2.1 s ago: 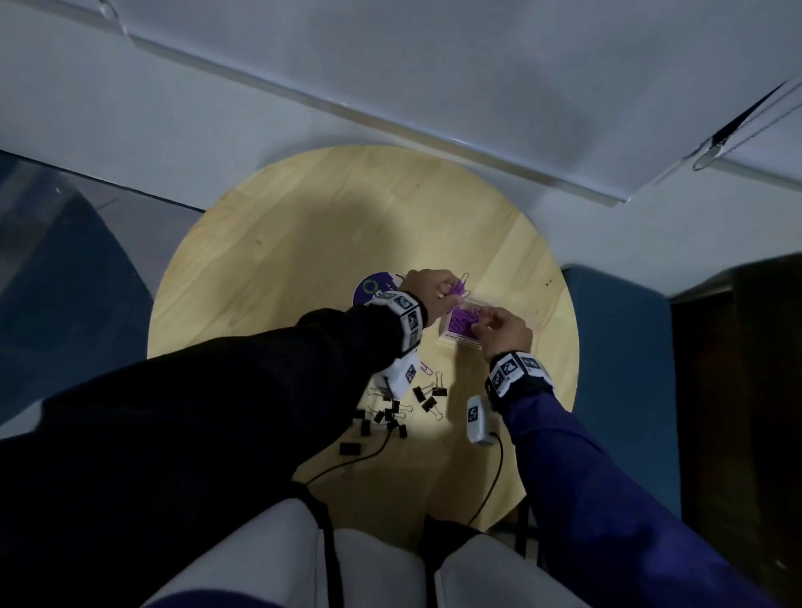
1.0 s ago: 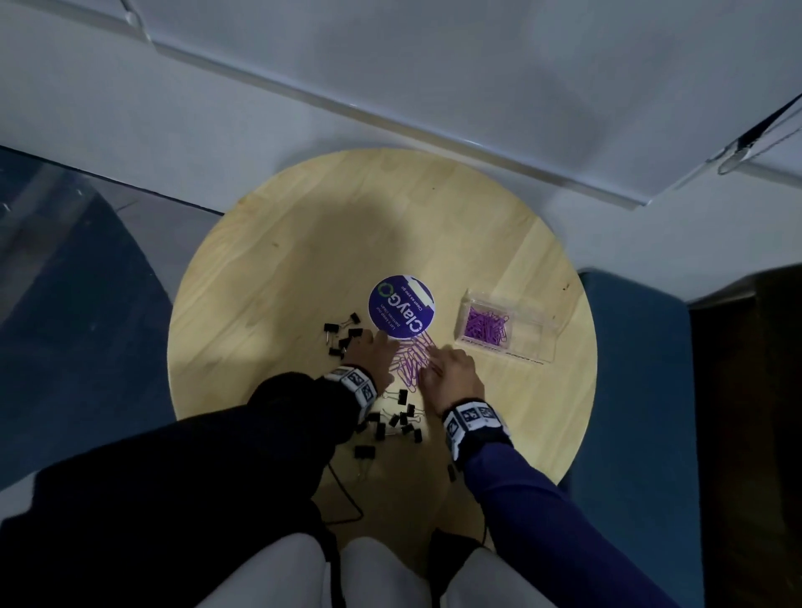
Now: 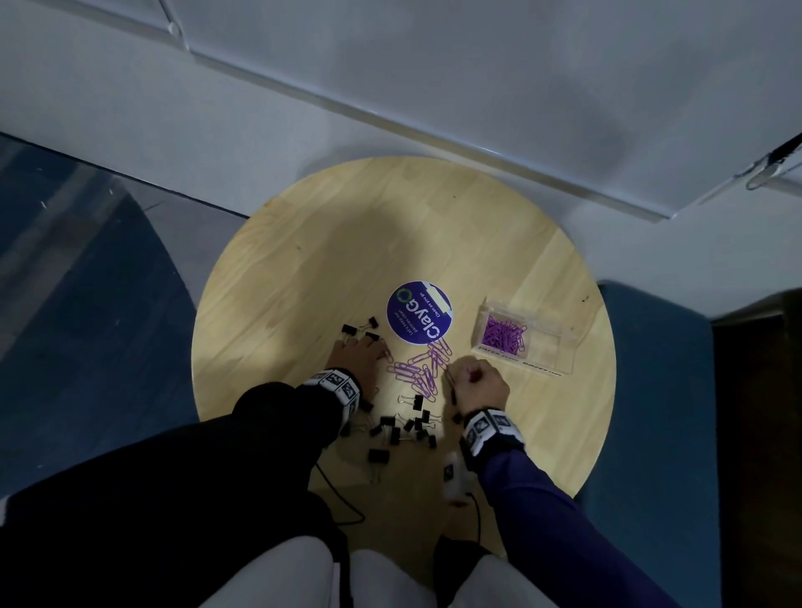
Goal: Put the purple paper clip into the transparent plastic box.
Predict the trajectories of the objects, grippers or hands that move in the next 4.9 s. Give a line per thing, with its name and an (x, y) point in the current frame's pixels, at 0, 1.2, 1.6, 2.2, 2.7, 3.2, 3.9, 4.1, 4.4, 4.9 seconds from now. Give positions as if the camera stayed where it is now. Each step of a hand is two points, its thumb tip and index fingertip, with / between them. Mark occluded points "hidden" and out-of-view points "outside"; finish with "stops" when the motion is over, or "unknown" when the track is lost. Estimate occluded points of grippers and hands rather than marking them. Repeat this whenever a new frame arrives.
bunch of purple paper clips: (440, 357) (440, 364) (440, 367) (464, 372) (436, 352) (450, 363) (536, 318) (509, 336) (517, 341) hidden
bunch of purple paper clips: (403, 370) (403, 370) (403, 370) (403, 370) (378, 366) (412, 363) (427, 342) (478, 318) (514, 331) (504, 333)
left hand: (374, 374)/(384, 347) (367, 336)/(359, 336) (375, 357)/(369, 347) (387, 349)/(383, 356) (378, 357)/(370, 367) (415, 372)/(414, 348) (427, 341)/(420, 339) (485, 318)/(476, 319) (510, 326)/(509, 320) (484, 340)/(518, 292)
right hand: (462, 370)/(460, 372) (446, 375)/(454, 378) (437, 392)/(442, 383) (463, 342)/(469, 363) (432, 358)/(440, 356) (450, 368)/(447, 371) (531, 324)/(533, 316) (510, 330)/(508, 321) (558, 336)/(542, 338) (533, 337)/(527, 316)

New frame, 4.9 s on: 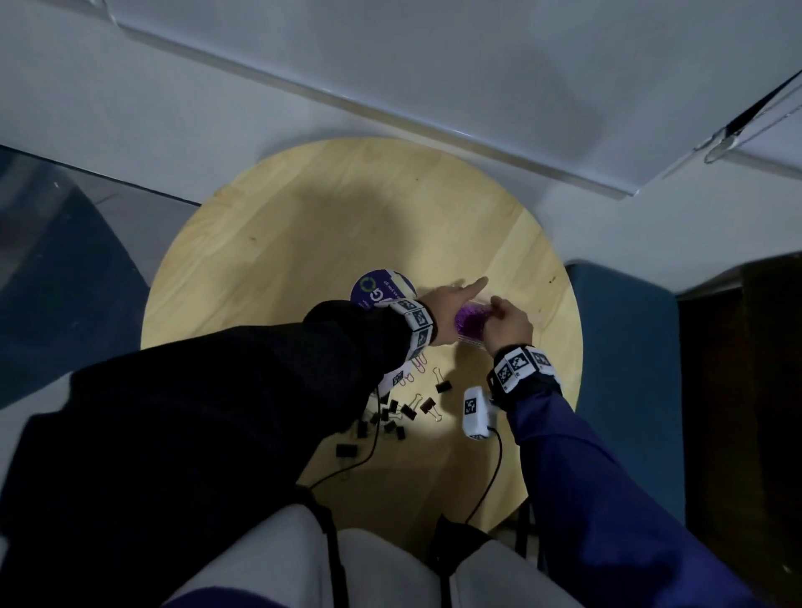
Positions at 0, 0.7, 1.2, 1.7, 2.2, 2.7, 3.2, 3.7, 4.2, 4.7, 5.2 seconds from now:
bunch of purple paper clips: (419, 362) (412, 354) (411, 357) (420, 360) (438, 361) (436, 360) (434, 359) (400, 329) (442, 325) (486, 322) (493, 323)
bunch of purple paper clips: (405, 377) (392, 378) (385, 380) (382, 373) (348, 364) (348, 364) (356, 367) (355, 362) (348, 327) (444, 310) (477, 320)
left hand: (449, 327)/(482, 277) (372, 375)/(386, 363) (374, 380)/(378, 362) (371, 369)/(374, 359) (335, 335)/(330, 353) (341, 348)/(334, 351) (351, 362)/(346, 356) (349, 363)/(346, 355) (349, 336)/(347, 351) (449, 306)/(443, 308) (471, 327)/(479, 317)
right hand: (498, 322)/(493, 301) (420, 370)/(416, 351) (416, 364)/(416, 361) (418, 359)/(415, 352) (429, 350)/(430, 366) (416, 365)/(417, 370) (437, 347)/(426, 353) (403, 330)/(401, 326) (398, 353)/(406, 359) (486, 317)/(483, 325) (507, 296)/(488, 300)

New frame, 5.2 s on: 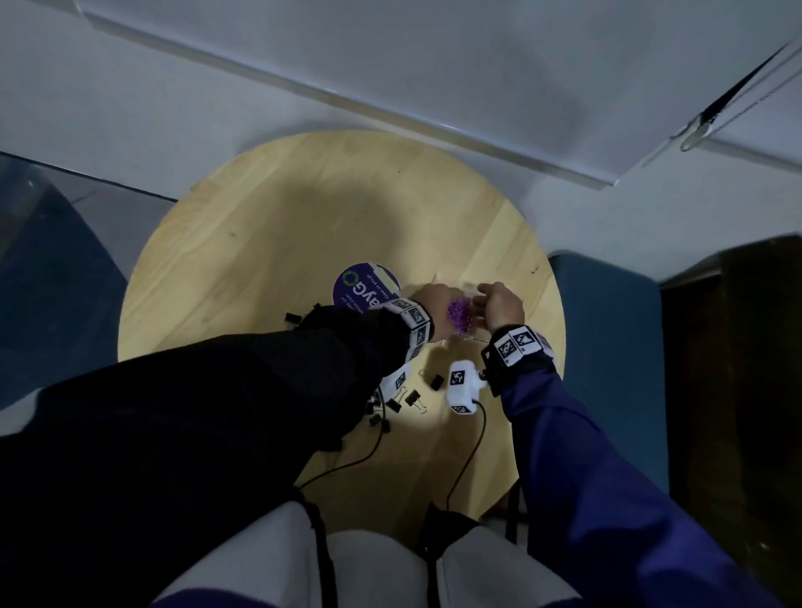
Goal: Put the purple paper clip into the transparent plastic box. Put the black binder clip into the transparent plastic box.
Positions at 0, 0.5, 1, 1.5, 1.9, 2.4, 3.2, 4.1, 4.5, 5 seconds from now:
purple paper clip: (357, 374) (359, 375) (356, 379) (381, 351) (403, 325) (435, 290) hidden hidden hidden hidden
purple paper clip: hidden (442, 359) (439, 353) (455, 350) (462, 312) hidden hidden hidden hidden hidden
purple paper clip: hidden (427, 360) (427, 360) (427, 360) (427, 360) (426, 355) (461, 310) hidden hidden hidden
left hand: (452, 318)/(460, 308) (356, 363)/(358, 351) (347, 375)/(349, 372) (348, 373)/(346, 364) (347, 366)/(346, 360) (439, 290)/(441, 290) (330, 340)/(342, 332) (288, 373)/(301, 367) (275, 340)/(278, 308) (316, 360)/(326, 352)
right hand: (488, 286)/(469, 290) (496, 304)/(484, 304) (450, 361)/(444, 357) (438, 348)/(444, 353) (463, 315)/(465, 318) (431, 359)/(432, 361) (465, 312)/(468, 310) (451, 330)/(463, 300) (422, 359)/(430, 326) (420, 416)/(422, 401)

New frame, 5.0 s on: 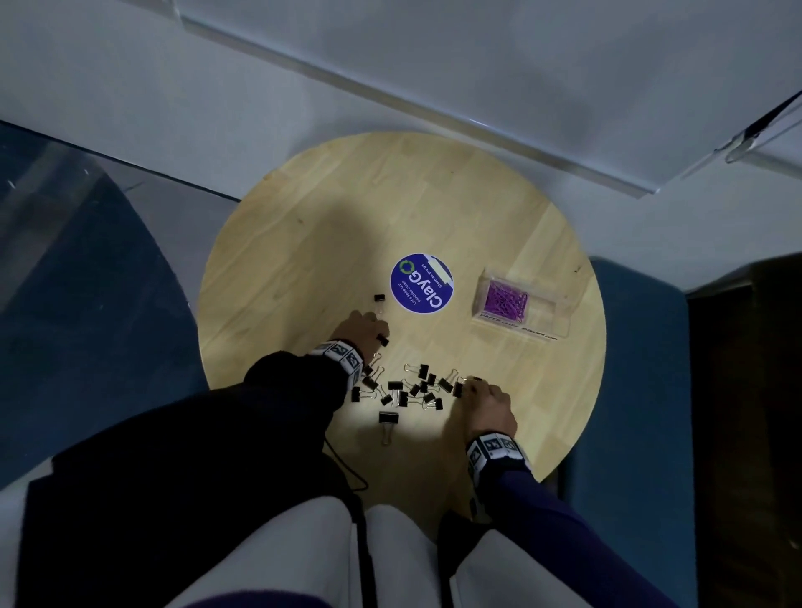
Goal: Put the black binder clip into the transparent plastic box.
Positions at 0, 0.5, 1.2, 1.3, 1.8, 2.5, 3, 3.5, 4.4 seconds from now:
purple paper clip: (375, 360) (354, 374) (439, 330) (451, 324) (512, 292) hidden hidden hidden hidden
left hand: (377, 338)/(384, 333) (352, 360)/(347, 357) (365, 352)/(362, 344) (374, 350)/(370, 342) (510, 291)/(509, 294) (311, 346)/(309, 346) (338, 399)/(341, 365) (321, 379)/(331, 376) (343, 392)/(322, 391)
right hand: (471, 396)/(471, 383) (454, 397)/(462, 391) (457, 407)/(460, 394) (457, 406)/(463, 386) (460, 404)/(463, 390) (481, 387)/(469, 405) (431, 408)/(447, 390) (439, 405)/(441, 402) (449, 402)/(435, 400)

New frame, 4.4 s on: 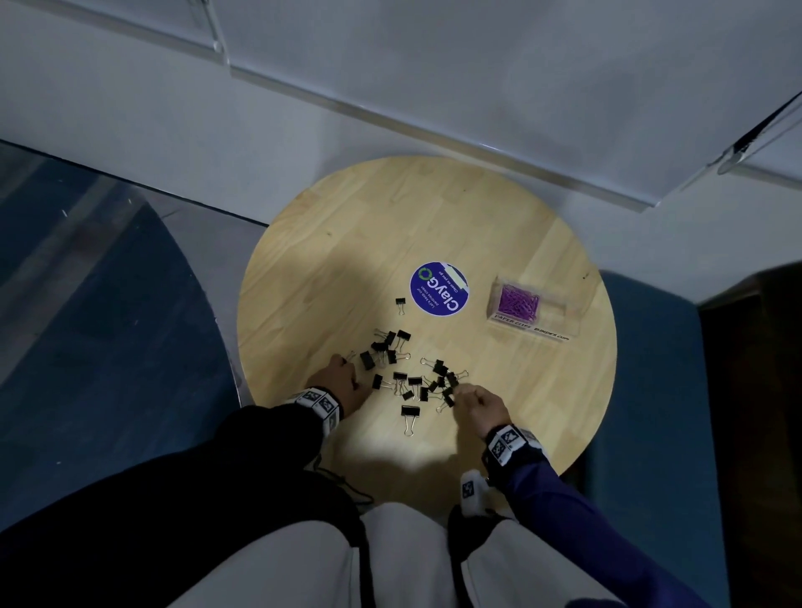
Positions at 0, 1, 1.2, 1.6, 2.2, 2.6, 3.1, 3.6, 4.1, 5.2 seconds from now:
large black binder clip: (411, 411) (422, 415) (423, 428) (495, 333) (530, 322) (551, 315) (551, 315) hidden hidden hidden
bunch of black binder clips: (451, 396) (477, 390) (544, 349) (559, 320) (580, 324) (555, 317) stops
bunch of black binder clips: hidden hidden hidden hidden hidden hidden (368, 359) (377, 367) (332, 354) (351, 369)
bunch of black binder clips: hidden hidden hidden hidden hidden hidden (449, 378) (455, 391) (465, 383) (470, 386)
left hand: (369, 385)/(349, 384) (438, 415)/(406, 400) (426, 412)/(410, 400) (509, 326)/(488, 327) (573, 311)/(562, 306) (532, 277)/(540, 281) (353, 348)/(348, 334) (381, 369)/(376, 348) (347, 358)/(343, 360) (354, 371)/(352, 370)
right hand: (468, 395)/(455, 393) (470, 385)/(474, 390) (525, 342)/(530, 351) (557, 316)/(564, 324) (597, 303)/(583, 308) (591, 290)/(571, 306) (456, 379)/(451, 349) (451, 391)/(454, 384) (459, 376)/(462, 388) (458, 384)/(459, 394)

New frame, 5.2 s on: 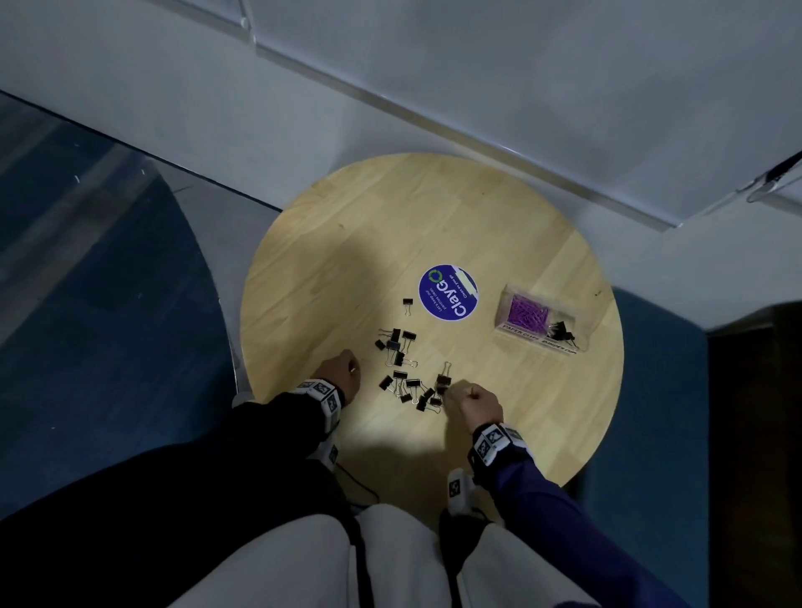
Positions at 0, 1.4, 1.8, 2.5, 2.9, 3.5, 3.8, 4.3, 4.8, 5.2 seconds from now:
bunch of black binder clips: (352, 366) (377, 395) (459, 329) (574, 327) (558, 328) stops
bunch of black binder clips: (471, 396) (427, 416) (566, 333) (582, 333) (568, 338) stops
left hand: (354, 369)/(353, 367) (381, 396)/(370, 384) (467, 339)/(453, 333) (568, 329)/(568, 313) (494, 297)/(510, 289) (402, 370)/(412, 346) (393, 371)/(404, 346) (379, 373)/(378, 366) (342, 360)/(352, 369) (376, 395)/(352, 377)
right hand: (460, 392)/(460, 403) (430, 421)/(433, 418) (557, 345)/(555, 349) (592, 316)/(578, 322) (592, 333)/(587, 325) (440, 404)/(436, 374) (441, 421)/(451, 389) (459, 432)/(469, 408) (465, 431)/(460, 420) (458, 409)/(458, 422)

